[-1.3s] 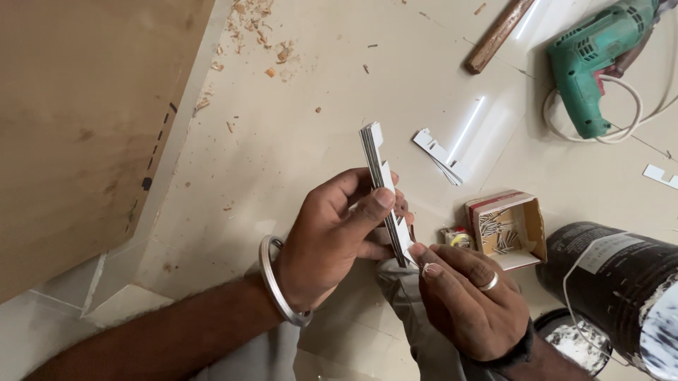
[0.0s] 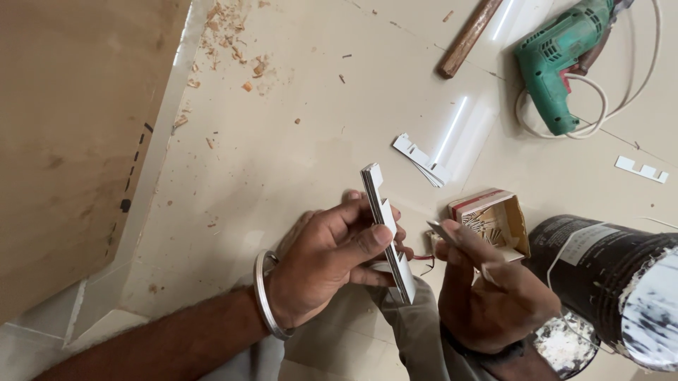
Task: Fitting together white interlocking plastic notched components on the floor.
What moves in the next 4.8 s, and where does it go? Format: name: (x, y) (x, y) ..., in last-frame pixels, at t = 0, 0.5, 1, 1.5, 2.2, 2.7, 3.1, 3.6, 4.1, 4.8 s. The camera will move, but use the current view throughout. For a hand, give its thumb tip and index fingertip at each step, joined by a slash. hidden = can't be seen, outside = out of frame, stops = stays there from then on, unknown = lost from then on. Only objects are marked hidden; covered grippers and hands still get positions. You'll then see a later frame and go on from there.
stack of white notched strips: (388, 233) (394, 240) (399, 244) (401, 250) (404, 266) (413, 274) (410, 282) (409, 286) (403, 279) (430, 269)
small white flat strip: (444, 234) (455, 248) (416, 256) (414, 256) (419, 250) (433, 235) (432, 234) (434, 238) (517, 222) (462, 248)
left hand: (383, 225)/(400, 225) (389, 231)/(404, 225) (394, 236)/(412, 234) (397, 245)/(409, 238) (410, 268)/(404, 264) (411, 268)/(419, 267) (411, 279)/(428, 270) (411, 287)/(418, 300) (400, 270)/(410, 285) (410, 297)/(413, 258)
right hand: (450, 256)/(487, 254) (468, 256)/(514, 255) (429, 266)/(466, 270) (425, 265)/(454, 262) (429, 268)/(452, 256) (451, 253)/(481, 247) (444, 248)/(466, 236) (445, 250)/(469, 236) (515, 251)/(552, 247) (491, 261)/(509, 242)

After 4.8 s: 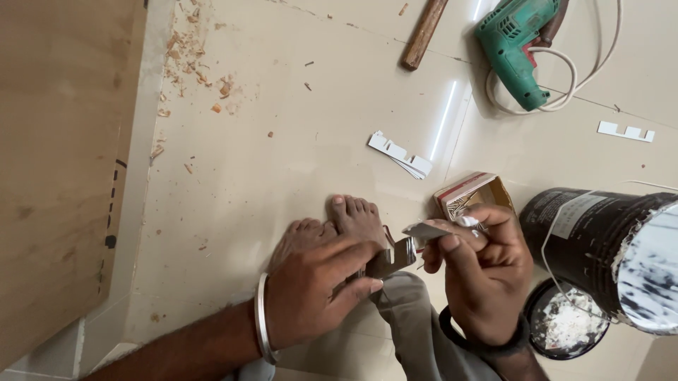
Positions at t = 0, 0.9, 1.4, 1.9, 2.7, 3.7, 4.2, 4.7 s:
stack of white notched strips: (394, 256) (322, 237) (296, 236) (293, 244) (305, 246) (308, 253) (302, 255) (309, 255)
small white flat strip: (426, 230) (478, 269) hidden hidden hidden hidden hidden hidden
left hand: (378, 287)/(378, 248) (327, 257)/(329, 234) (304, 240)/(293, 228) (298, 250)/(291, 233) (312, 248)/(302, 235) (312, 263)/(306, 244) (306, 260)/(301, 245) (312, 264)/(307, 243)
right hand: (455, 237)/(470, 216) (501, 276)/(515, 263) (570, 336)/(615, 348) (573, 295)/(657, 301) (563, 297)/(647, 308) (584, 332)/(609, 323) (569, 318)/(655, 320) (560, 318)/(599, 306)

